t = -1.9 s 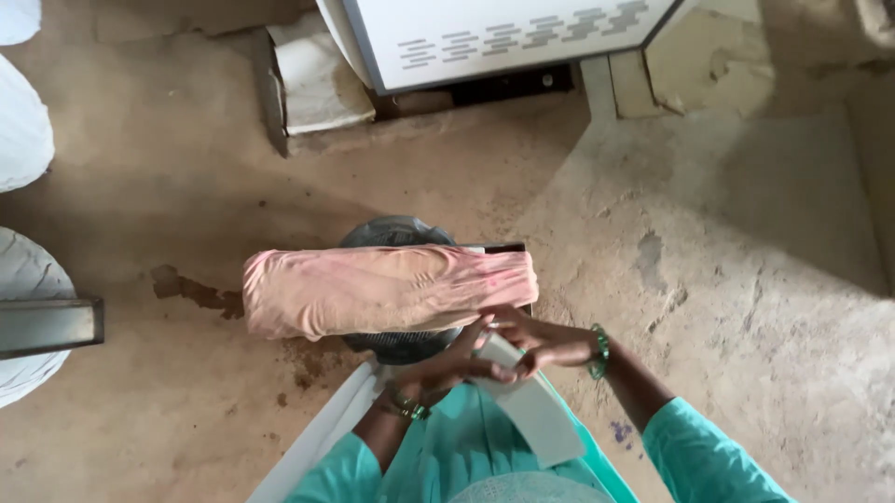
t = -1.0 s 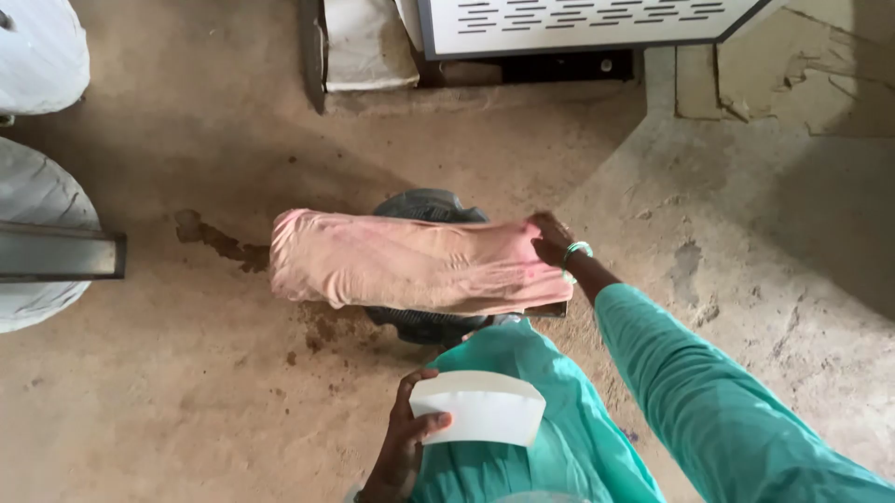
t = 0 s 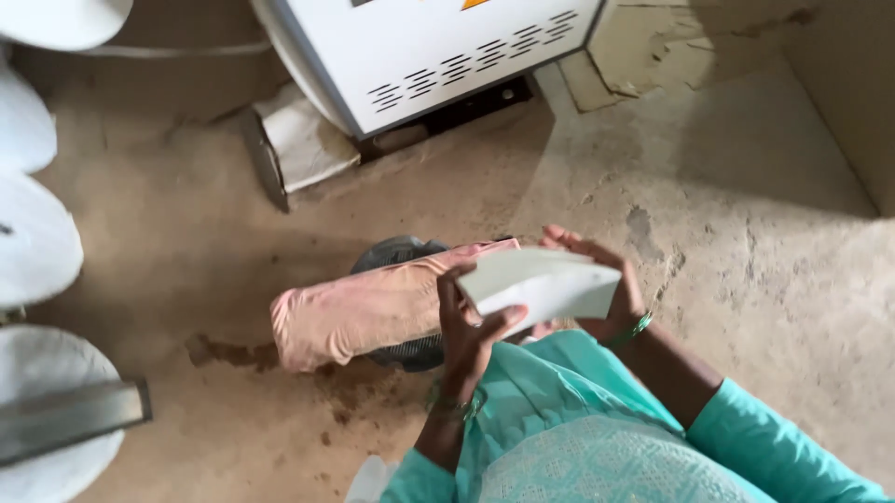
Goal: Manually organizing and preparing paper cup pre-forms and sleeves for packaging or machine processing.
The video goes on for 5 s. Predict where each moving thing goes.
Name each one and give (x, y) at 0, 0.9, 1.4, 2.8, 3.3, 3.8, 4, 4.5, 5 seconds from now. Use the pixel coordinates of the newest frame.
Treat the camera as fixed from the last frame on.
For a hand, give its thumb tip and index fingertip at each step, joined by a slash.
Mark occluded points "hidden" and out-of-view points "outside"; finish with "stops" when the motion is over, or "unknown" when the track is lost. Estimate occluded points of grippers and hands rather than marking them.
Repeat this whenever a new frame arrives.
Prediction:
stack of flat white paper cup blanks: (538, 289) (747, 55) outside outside outside outside outside outside outside
left hand: (516, 309)/(473, 264) (710, 82)/(653, 36) outside outside outside outside outside outside outside
right hand: (575, 241)/(548, 233) outside/(856, 65) (809, 46)/outside outside outside outside outside outside outside

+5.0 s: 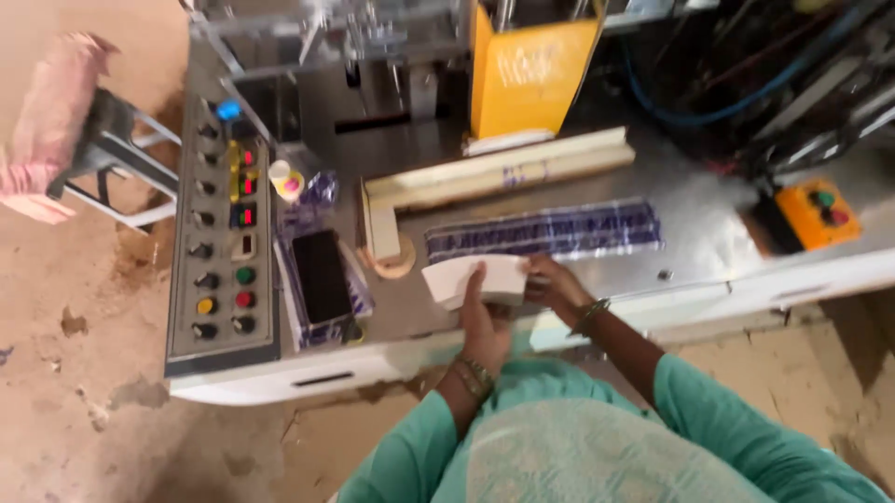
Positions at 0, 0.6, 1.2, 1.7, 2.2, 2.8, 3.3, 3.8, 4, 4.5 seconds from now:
stack of flat white paper cup blanks: (475, 279) (485, 268) (506, 270) stops
stack of bent white paper cup blanks: hidden hidden hidden hidden hidden (539, 335) (554, 312) (596, 260) (609, 267) (609, 267)
left hand: (478, 270)/(485, 264) (483, 273)/(486, 284) (480, 291)/(469, 248) (492, 294)/(477, 254) (486, 289)/(472, 247) (516, 350)/(510, 321) (524, 341)/(523, 305) (483, 277)/(477, 237) (487, 279)/(476, 236) (523, 344)/(516, 318)
right hand: (530, 263)/(524, 262) (524, 249)/(518, 247) (536, 260)/(533, 241) (529, 289)/(520, 246) (520, 284)/(513, 238) (549, 349)/(543, 310) (585, 323)/(578, 296) (606, 278)/(603, 242) (563, 271)/(561, 229) (559, 345)/(549, 307)

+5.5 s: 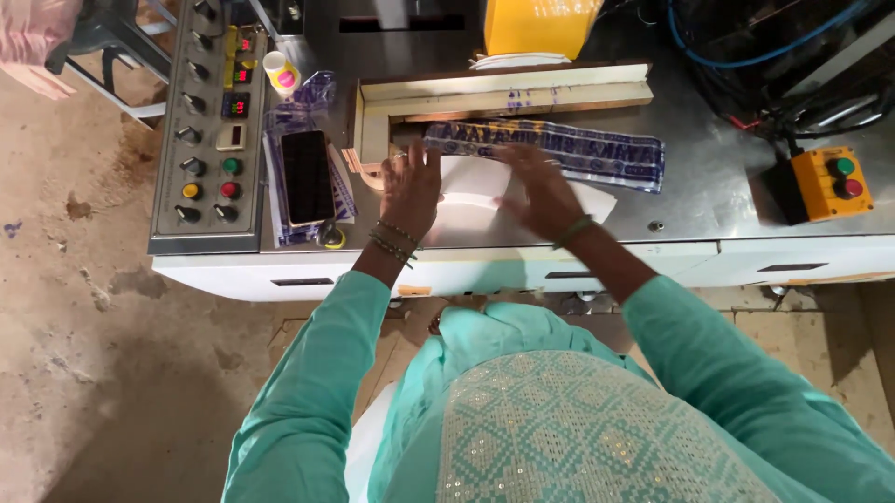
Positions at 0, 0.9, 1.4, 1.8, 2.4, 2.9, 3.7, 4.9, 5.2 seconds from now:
left hand: (441, 196)/(433, 149) (488, 278)/(489, 261) (439, 196)/(436, 153) (467, 248)/(456, 207) (479, 256)/(486, 220) (443, 202)/(433, 153) (479, 261)/(479, 255) (473, 274)/(469, 238) (468, 268)/(474, 254)
right hand: (503, 202)/(506, 153) (530, 274)/(531, 256) (548, 205)/(557, 159) (503, 247)/(495, 196) (547, 260)/(539, 237) (534, 210)/(540, 167) (524, 270)/(518, 244) (512, 273)/(509, 233) (520, 269)/(511, 242)

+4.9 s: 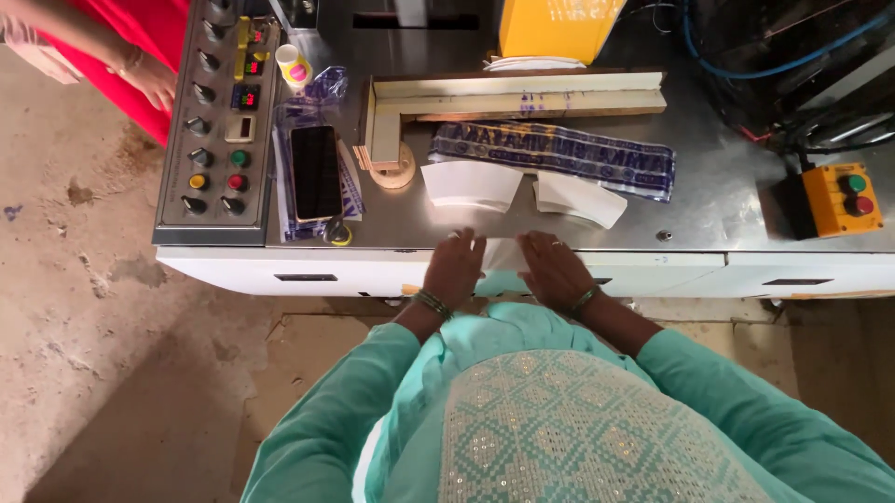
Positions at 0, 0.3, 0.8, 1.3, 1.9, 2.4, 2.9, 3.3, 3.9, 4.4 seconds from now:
left hand: (483, 275)/(480, 238) (477, 268)/(484, 254) (448, 199)/(457, 155) (480, 241)/(478, 200) (490, 263)/(490, 249) (444, 197)/(444, 165) (488, 266)/(483, 228) (492, 266)/(493, 250) (457, 196)/(461, 153) (460, 200)/(460, 162)
right hand: (523, 276)/(521, 234) (530, 272)/(522, 243) (591, 220)/(604, 190) (522, 249)/(524, 195) (534, 266)/(528, 253) (574, 215)/(590, 170) (529, 269)/(524, 226) (530, 283)/(524, 245) (593, 198)/(609, 162) (510, 220)/(510, 170)

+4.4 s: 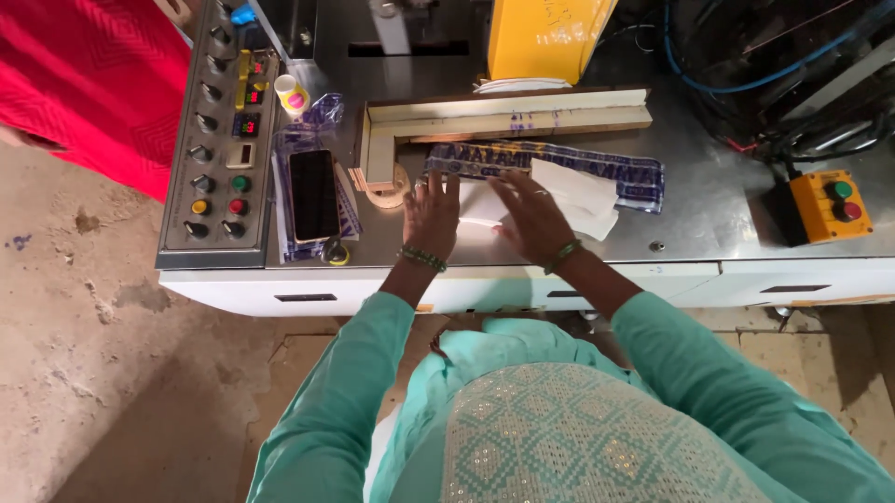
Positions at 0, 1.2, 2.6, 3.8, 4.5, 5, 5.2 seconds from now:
stack of bent white paper cup blanks: (575, 198) (568, 195) (579, 214) (581, 227) (580, 225) (592, 205) (630, 184)
left hand: (450, 215)/(449, 178) (553, 198)/(553, 168) (554, 228)/(562, 200) (560, 235)/(568, 208) (551, 237)/(563, 201) (572, 246)/(567, 205) (599, 217)/(593, 180)
right hand: (498, 232)/(497, 184) (581, 201)/(584, 166) (574, 245)/(575, 197) (575, 254)/(586, 205) (584, 254)/(592, 204) (591, 236)/(601, 200) (633, 209)/(668, 170)

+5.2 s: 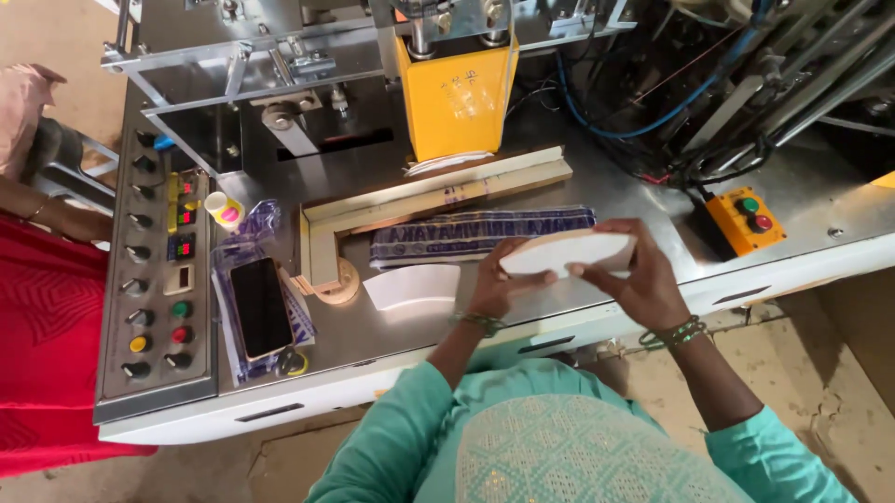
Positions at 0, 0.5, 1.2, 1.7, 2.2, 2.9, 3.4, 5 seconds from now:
stack of bent white paper cup blanks: (566, 254) (600, 202) (575, 286) (575, 292) (537, 283) (524, 286) (524, 291) hidden
left hand: (550, 280)/(537, 244) (586, 227)/(553, 194) (557, 307)/(577, 260) (566, 247)/(547, 220) (535, 297)/(535, 242) (538, 301)/(529, 270) (519, 325)/(503, 276) outside
right hand: (576, 273)/(598, 231) (608, 283)/(652, 246) (586, 314)/(604, 256) (584, 314)/(603, 285) (532, 305)/(542, 267) (534, 295)/(520, 270) (550, 301)/(541, 277) unknown

